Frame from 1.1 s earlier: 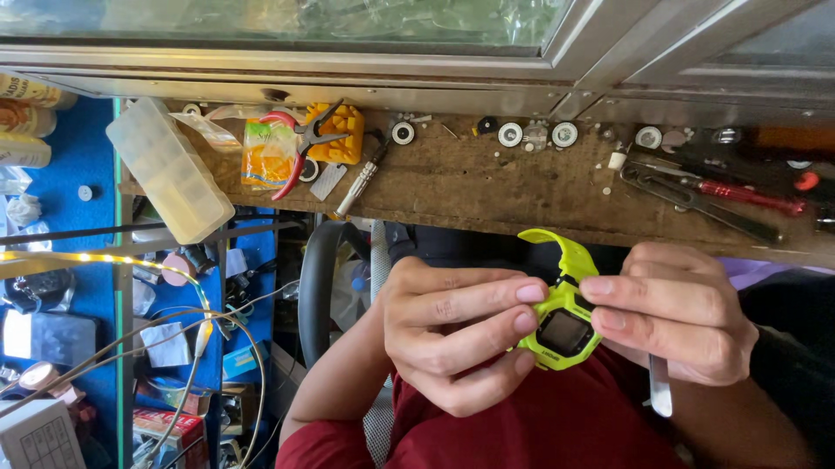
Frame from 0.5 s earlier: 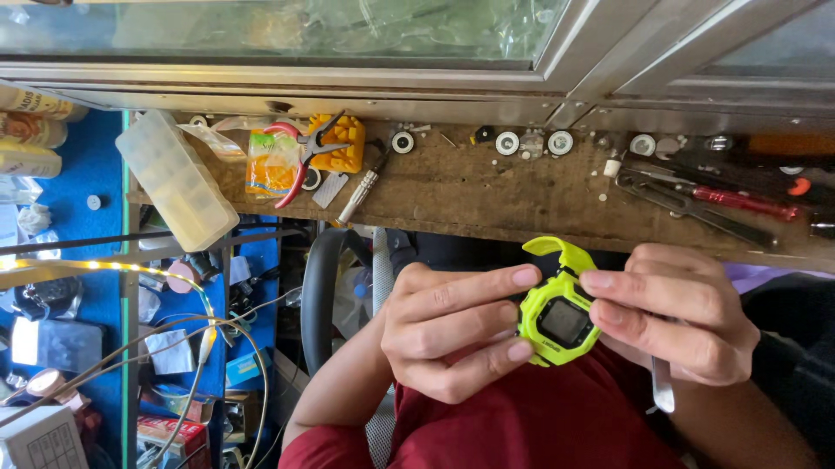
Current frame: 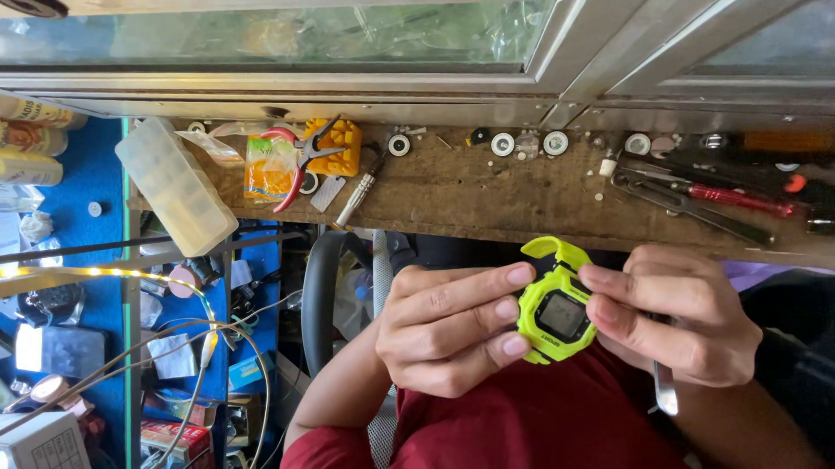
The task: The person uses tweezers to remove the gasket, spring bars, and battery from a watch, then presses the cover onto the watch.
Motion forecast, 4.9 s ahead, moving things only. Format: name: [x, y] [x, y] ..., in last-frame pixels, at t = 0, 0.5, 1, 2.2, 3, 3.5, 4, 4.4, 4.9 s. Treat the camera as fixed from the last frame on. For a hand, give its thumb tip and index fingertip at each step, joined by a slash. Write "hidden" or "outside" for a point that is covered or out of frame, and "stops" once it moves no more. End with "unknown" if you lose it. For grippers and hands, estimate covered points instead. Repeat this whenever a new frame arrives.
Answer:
neon yellow digital watch: [558, 315] [547, 293] [536, 234] [512, 215] stops
metal tweezers: [663, 370] [649, 350] [593, 227] [576, 204] [552, 208] [532, 234] [536, 241] [561, 240] [569, 240]
left hand: [517, 335]/[517, 342] [503, 315]/[508, 315] [515, 240]/[516, 207] [544, 277]/[514, 197] [539, 247]/[500, 205] [531, 253]/[506, 204] [542, 255]/[506, 215] [533, 247]/[502, 219] [531, 243]/[507, 213]
right hand: [583, 306]/[604, 308] [572, 303]/[584, 285] [537, 254]/[562, 257] [526, 210]/[541, 201] [508, 221]/[523, 205] [516, 226]/[521, 218] [524, 231]/[516, 207] [515, 236]/[534, 207] [513, 231]/[535, 211]

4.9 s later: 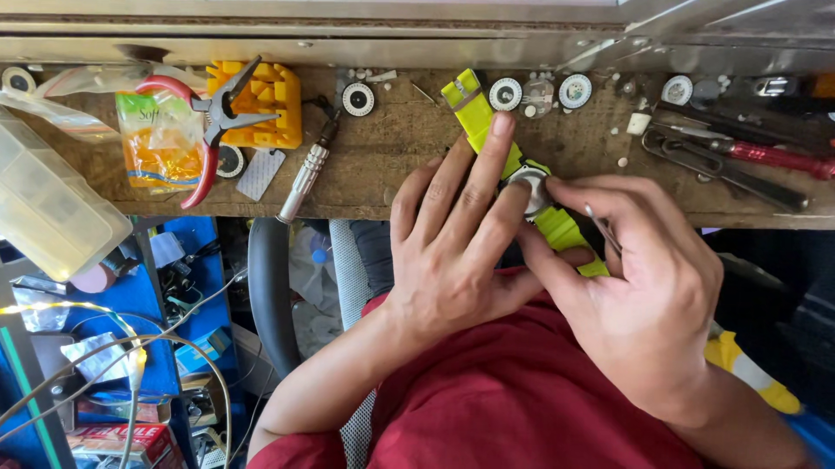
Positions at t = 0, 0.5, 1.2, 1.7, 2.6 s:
metal tweezers: [605, 233] [611, 226] [612, 212] [576, 227] [696, 229]
left hand: [557, 240]/[519, 195] [537, 220]/[527, 200] [565, 237]/[527, 194] [530, 215]/[522, 206] [596, 242]/[537, 177]
right hand: [525, 218]/[559, 193] [541, 219]/[560, 183] [542, 208]/[565, 196] [532, 217]/[549, 190] [642, 193]/[638, 163]

